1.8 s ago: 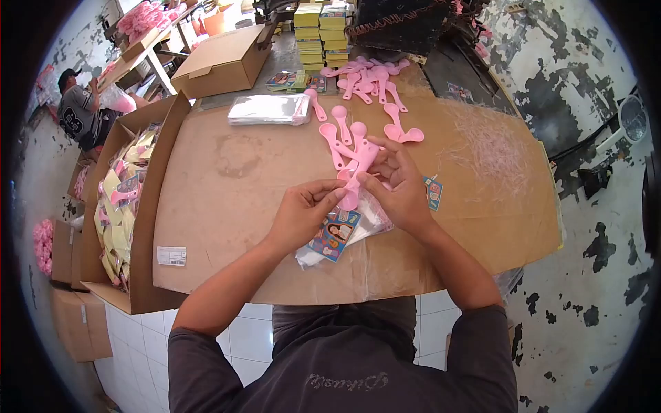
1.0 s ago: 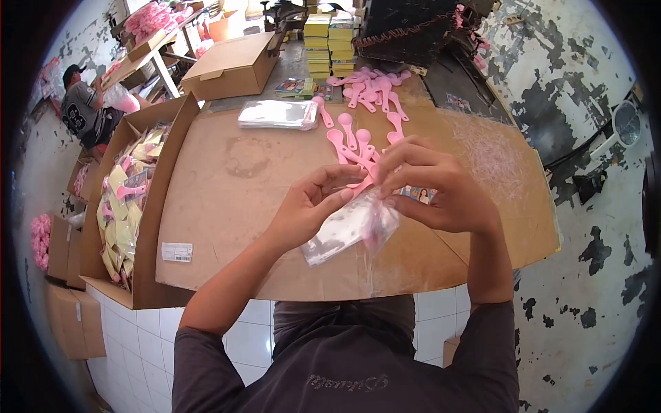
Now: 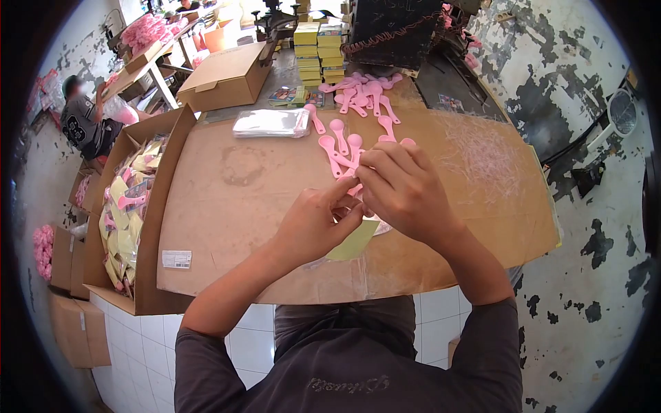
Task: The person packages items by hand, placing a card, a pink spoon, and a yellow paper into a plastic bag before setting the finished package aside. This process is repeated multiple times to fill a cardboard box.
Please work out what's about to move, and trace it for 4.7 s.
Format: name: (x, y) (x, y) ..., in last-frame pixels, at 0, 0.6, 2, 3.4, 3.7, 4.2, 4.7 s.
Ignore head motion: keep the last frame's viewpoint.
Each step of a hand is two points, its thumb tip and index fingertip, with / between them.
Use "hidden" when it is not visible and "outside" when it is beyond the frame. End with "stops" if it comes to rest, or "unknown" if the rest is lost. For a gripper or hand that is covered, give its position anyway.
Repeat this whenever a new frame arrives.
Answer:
picture card with yellow back: (353, 240) (341, 221) (357, 216) (342, 208) (144, 176) hidden hidden
clear plastic bag: (354, 231) (341, 216) (358, 212) (342, 205) (145, 174) hidden hidden
left hand: (358, 208)/(363, 175) (334, 186)/(341, 170) (335, 193)/(344, 190) (325, 207)/(326, 192) (135, 193)/(135, 185) (336, 213)/(334, 195) (336, 207)/(336, 195)
right hand: (368, 187)/(370, 171) (492, 149)/(489, 137) (377, 191)/(370, 189) (375, 202)/(366, 173) (421, 189)/(419, 175) (421, 195)/(424, 182) (417, 192)/(420, 178)

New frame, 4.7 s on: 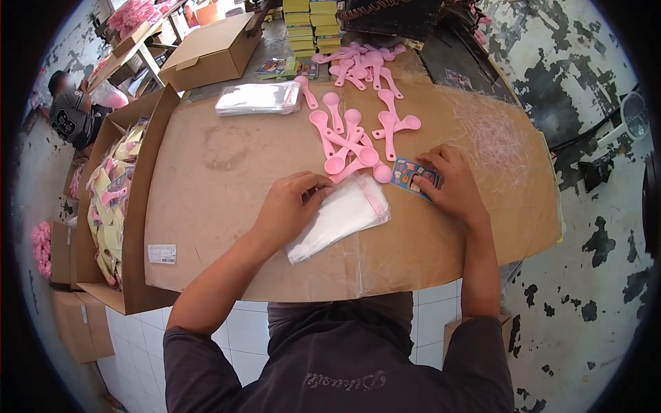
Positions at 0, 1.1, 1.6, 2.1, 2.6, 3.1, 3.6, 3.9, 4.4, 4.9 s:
picture card with yellow back: (415, 178) (407, 165) (377, 175) (358, 196) (335, 188) (329, 212) (324, 212) (330, 222) (326, 246) (359, 202)
clear plastic bag: (339, 217) (330, 223) (330, 221) (337, 222) (338, 200) (332, 210) (326, 210) (333, 220) (329, 240) (362, 201)
pink plastic spoon: (388, 135) (388, 135) (388, 135) (388, 135) (388, 135) (383, 128) (380, 170) (372, 187) (332, 230) (360, 193)
left hand: (328, 195)/(329, 181) (336, 190)/(344, 188) (341, 196)/(349, 194) (342, 201)/(347, 192) (338, 193)/(338, 172) (341, 196)/(344, 177) (335, 188)/(339, 172) (343, 201)/(348, 188) (344, 209)/(357, 193) (357, 222)/(362, 160)
right hand: (422, 178)/(425, 163) (414, 173)/(416, 152) (383, 178)/(373, 156) (364, 194)/(353, 168) (366, 183)/(362, 171) (392, 137)/(399, 134) (398, 170)/(386, 158) (383, 187)/(369, 174) (367, 207)/(353, 199) (393, 166)/(387, 157)

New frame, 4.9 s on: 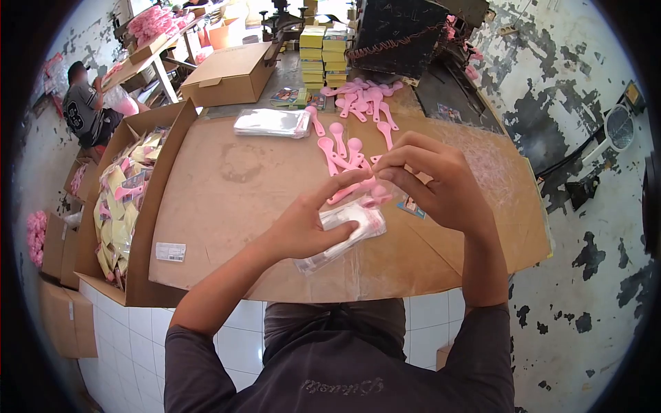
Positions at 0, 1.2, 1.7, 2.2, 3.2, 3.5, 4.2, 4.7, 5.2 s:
picture card with yellow back: (364, 196) (349, 218) (353, 218) (352, 214) (355, 215) (354, 212) hidden hidden hidden
clear plastic bag: (367, 193) (349, 215) (353, 215) (353, 211) (355, 213) (354, 211) hidden hidden hidden
picture card with yellow back: (411, 206) (411, 206) (411, 206) (411, 206) (411, 206) (411, 206) (411, 206) (416, 189) (402, 190)
left hand: (359, 221)/(364, 173) (341, 189)/(346, 181) (341, 190)/(346, 189) (335, 188)/(341, 180) (336, 191)/(343, 182) (334, 190)/(341, 179) (170, 183)/(187, 164) (345, 217)/(340, 203) (338, 196)/(336, 180)
right hand: (388, 173)/(384, 166) (478, 159)/(471, 153) (371, 203)/(365, 189) (366, 187)/(361, 183) (371, 194)/(363, 180) (363, 207)/(355, 181) (415, 191)/(418, 177) (415, 194)/(417, 182) (394, 198)/(392, 192)

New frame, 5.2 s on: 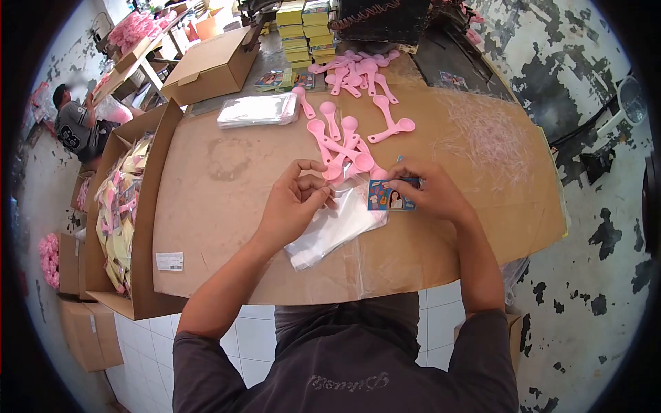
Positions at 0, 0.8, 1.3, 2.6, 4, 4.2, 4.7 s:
picture card with yellow back: (393, 194) (373, 203) (334, 209) (306, 242) (263, 316) (294, 283) (290, 239)
clear plastic bag: (333, 219) (336, 229) (338, 220) (335, 222) (340, 231) (344, 227) (331, 208)
pink plastic spoon: (393, 131) (393, 131) (393, 131) (344, 199) hidden hidden hidden
left hand: (330, 188)/(327, 170) (351, 214)/(352, 187) (345, 204)/(345, 177) (336, 192)/(342, 181) (347, 204)/(343, 167) (349, 209)/(344, 173) (329, 178)/(335, 172)
right hand: (395, 183)/(392, 177) (375, 194)/(367, 174) (367, 195)/(364, 186) (365, 174)/(358, 150) (346, 186)/(342, 172) (354, 172)/(354, 161) (506, 140)/(505, 121)

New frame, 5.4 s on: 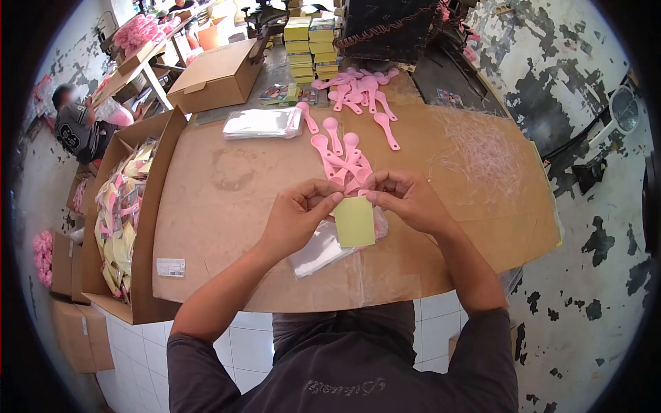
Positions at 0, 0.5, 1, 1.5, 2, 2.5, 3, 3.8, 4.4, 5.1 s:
picture card with yellow back: (354, 222) (353, 226) (356, 227) (354, 229) (354, 227) (319, 231) hidden hidden hidden hidden
clear plastic bag: (354, 218) (353, 223) (356, 225) (354, 227) (354, 225) (318, 228) hidden hidden hidden hidden
picture card with yellow back: (419, 193) (419, 193) (419, 193) (419, 193) (419, 193) (419, 193) (413, 194) (417, 170) (396, 194) (368, 213)
left hand: (338, 196)/(343, 188) (335, 203)/(339, 194) (328, 208)/(340, 198) (337, 206)/(339, 198) (336, 203)/(337, 190) (305, 233)/(307, 227) (309, 218)/(307, 198) (343, 210)/(343, 199) (340, 204)/(336, 185) (349, 214)/(346, 182)
right hand: (369, 196)/(363, 189) (369, 197)/(364, 193) (378, 205)/(369, 199) (375, 209)/(368, 202) (373, 211)/(363, 185) (387, 208)/(376, 179) (418, 195)/(417, 179) (428, 168)/(429, 165) (397, 186)/(392, 182) (380, 202)/(374, 192)

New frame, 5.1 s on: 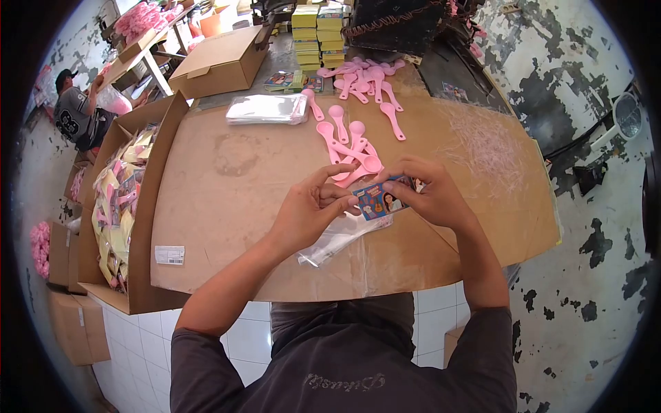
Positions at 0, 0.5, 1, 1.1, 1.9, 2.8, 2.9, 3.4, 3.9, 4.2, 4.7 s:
picture card with yellow back: (382, 198) (349, 208) (332, 204) (330, 199) (352, 218) (381, 196) (360, 243) (364, 258) (358, 255) (353, 247) (351, 221)
clear plastic bag: (337, 229) (339, 223) (338, 209) (336, 206) (343, 228) (388, 179) (369, 214) (369, 222) (360, 226) (358, 222) (348, 212)
pink plastic spoon: (393, 120) (393, 120) (379, 124) (388, 142) (347, 224) (381, 214) (356, 245) (368, 212) hidden hidden hidden
left hand: (356, 202)/(353, 169) (346, 192)/(344, 165) (339, 185)/(343, 170) (337, 184)/(341, 170) (352, 192)/(358, 191) (367, 196)/(364, 158) (369, 196)/(368, 166) (366, 199)/(374, 177) (361, 202)/(361, 172) (355, 203)/(359, 176) (337, 180)/(341, 170)
right hand: (389, 190)/(383, 180) (374, 193)/(369, 181) (389, 132)/(388, 123) (397, 148)/(388, 139) (370, 216)/(338, 177) (400, 163)/(396, 155) (387, 178)/(381, 168) (389, 175)/(382, 158) (373, 188)/(375, 175) (401, 156)/(405, 149) (507, 152)/(504, 134)

